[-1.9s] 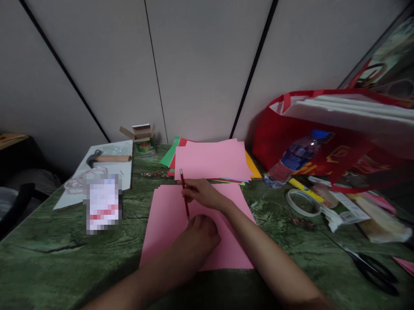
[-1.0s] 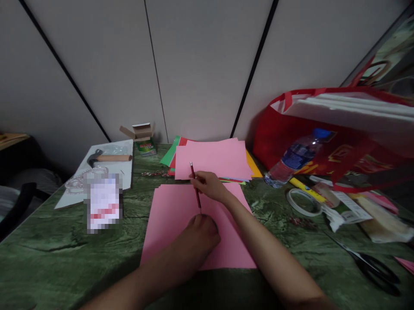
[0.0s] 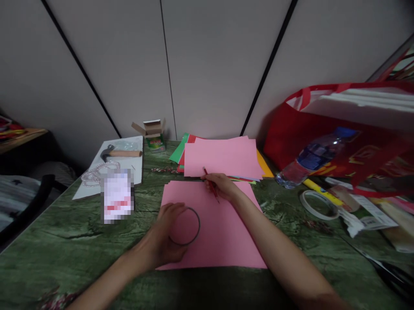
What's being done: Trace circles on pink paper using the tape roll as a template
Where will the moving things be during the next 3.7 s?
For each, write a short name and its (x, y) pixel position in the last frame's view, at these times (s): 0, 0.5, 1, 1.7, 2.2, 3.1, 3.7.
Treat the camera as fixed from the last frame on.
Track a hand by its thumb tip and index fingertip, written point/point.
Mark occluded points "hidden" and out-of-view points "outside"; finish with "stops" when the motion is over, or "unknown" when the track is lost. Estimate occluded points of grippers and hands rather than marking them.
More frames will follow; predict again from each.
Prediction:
red pencil: (212, 185) (211, 187) (204, 184) (184, 191) (186, 192) (207, 214) (217, 237)
thin white tape roll: (184, 226) (174, 235) stops
left hand: (181, 242)/(186, 209) (173, 257)/(165, 206) (174, 253)/(178, 226) (171, 246)/(190, 236) (172, 247)/(192, 238) (176, 248)/(192, 239) (178, 248)/(185, 249)
right hand: (204, 177)/(202, 179) (204, 178)/(202, 180) (201, 175)/(203, 180) (181, 190)/(183, 186) (183, 189)/(186, 186) (202, 213)/(202, 217) (211, 236)/(208, 239)

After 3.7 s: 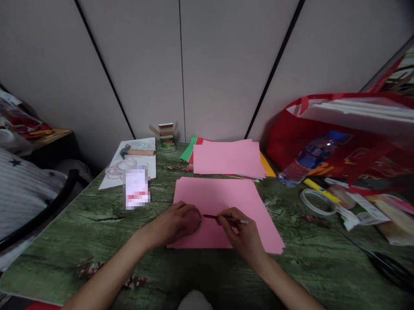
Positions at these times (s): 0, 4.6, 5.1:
red pencil: (225, 219) (152, 203) (174, 189)
left hand: (191, 229)/(197, 231) (199, 227)/(199, 222) (182, 224)/(197, 225)
right hand: (221, 217)/(218, 221) (154, 208)/(150, 212) (174, 185)/(174, 188)

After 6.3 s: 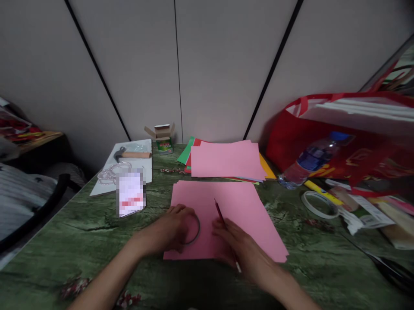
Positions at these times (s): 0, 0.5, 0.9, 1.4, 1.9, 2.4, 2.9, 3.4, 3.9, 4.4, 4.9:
red pencil: (227, 234) (223, 234) (225, 235) (245, 195) (253, 113) (228, 169) (218, 178) (224, 183) (226, 183) (213, 192) (210, 193)
thin white tape roll: (186, 228) (176, 190) (176, 185) (161, 176) (169, 180) (174, 184) (175, 185) (189, 193) (195, 201) stops
pink paper sheet: (219, 218) (219, 218) (219, 218) (218, 197) (217, 135) (228, 160) stops
left hand: (179, 247)/(193, 232) (177, 191)/(175, 195) (174, 188)/(173, 190) (162, 183)/(159, 183) (169, 187)/(167, 188) (173, 188)/(173, 190) (175, 189)/(173, 192) (184, 203)/(186, 203) (189, 212)/(187, 194) (191, 211)/(177, 187) (192, 210)/(173, 185)
right hand: (219, 254)/(210, 233) (220, 261)/(209, 240) (218, 252)/(211, 245) (239, 200)/(230, 206) (237, 135)/(234, 131) (229, 179)/(224, 176) (212, 185)/(209, 183) (218, 191)/(213, 188) (218, 191)/(214, 189) (204, 216)/(204, 200) (201, 211)/(200, 198)

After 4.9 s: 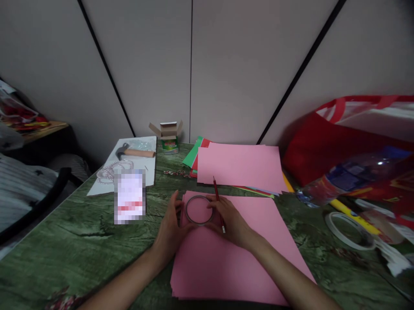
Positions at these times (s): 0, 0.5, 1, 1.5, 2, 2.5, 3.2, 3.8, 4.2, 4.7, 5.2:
red pencil: (219, 204) (237, 194) (242, 188) (241, 187) (242, 187) (241, 188) (201, 177) (182, 183) (179, 185) (187, 178) (206, 173)
left hand: (196, 222)/(177, 192) (194, 225)/(209, 216) (200, 222)/(210, 211) (206, 227)/(211, 227) (205, 224)/(209, 222) (205, 225)/(211, 220) (203, 224)/(211, 212) (202, 223)/(213, 208) (204, 222)/(214, 207) (203, 223)/(212, 213) (202, 221)/(210, 211)
right hand: (207, 225)/(207, 210) (244, 191)/(230, 188) (238, 183)/(234, 188) (238, 181)/(234, 186) (238, 181)/(235, 186) (237, 183)/(235, 191) (196, 174)/(197, 178) (179, 184)/(175, 185) (176, 186)/(173, 189) (183, 177)/(182, 181) (201, 172)/(205, 179)

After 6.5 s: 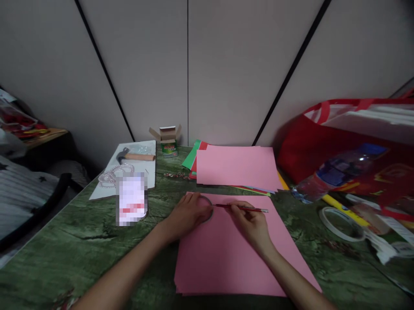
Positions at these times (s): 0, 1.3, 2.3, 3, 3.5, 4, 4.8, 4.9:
red pencil: (241, 208) (220, 254) (230, 258) (205, 255) (202, 253) (256, 250) (296, 258) (295, 257)
thin white tape roll: (201, 208) (200, 209) (201, 209) (201, 209) (201, 209) (201, 208) (193, 180) (185, 173)
left hand: (207, 215)/(212, 212) (201, 214)/(212, 209) (200, 211)/(212, 209) (198, 209)/(212, 210) (198, 208)/(213, 210) (198, 207)/(212, 209) (187, 189)/(186, 193) (185, 184)/(183, 187)
right hand: (231, 206)/(230, 207) (216, 256)/(203, 244) (226, 257)/(212, 247) (205, 252)/(188, 241) (206, 257)/(188, 243) (247, 247)/(235, 233) (280, 289)/(276, 245) (280, 289)/(275, 244)

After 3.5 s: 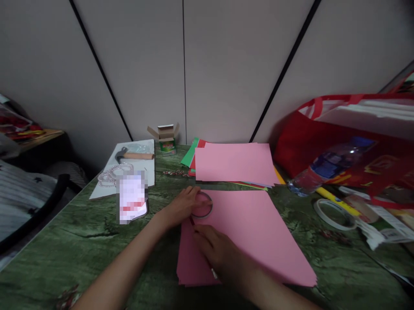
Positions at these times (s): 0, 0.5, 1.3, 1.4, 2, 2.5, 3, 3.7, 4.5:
red pencil: (202, 246) (254, 241) (293, 248) (292, 247) (278, 218) (250, 204) (251, 204) (248, 205) (248, 168)
thin white tape roll: (201, 205) (200, 204) (193, 176) (185, 170) (232, 206) (231, 206) (233, 207) (230, 202) (228, 203)
left hand: (198, 204)/(212, 206) (198, 203)/(212, 205) (187, 185)/(186, 189) (185, 180)/(183, 184) (226, 223)/(234, 221) (226, 226)/(237, 222) (232, 229)/(240, 232) (230, 227)/(240, 223) (241, 215)/(238, 205)
right hand: (207, 250)/(189, 237) (246, 238)/(234, 225) (278, 277)/(274, 237) (278, 278)/(273, 236) (265, 233)/(262, 218) (240, 222)/(242, 208) (241, 222)/(243, 209) (240, 216)/(238, 206) (252, 162)/(241, 167)

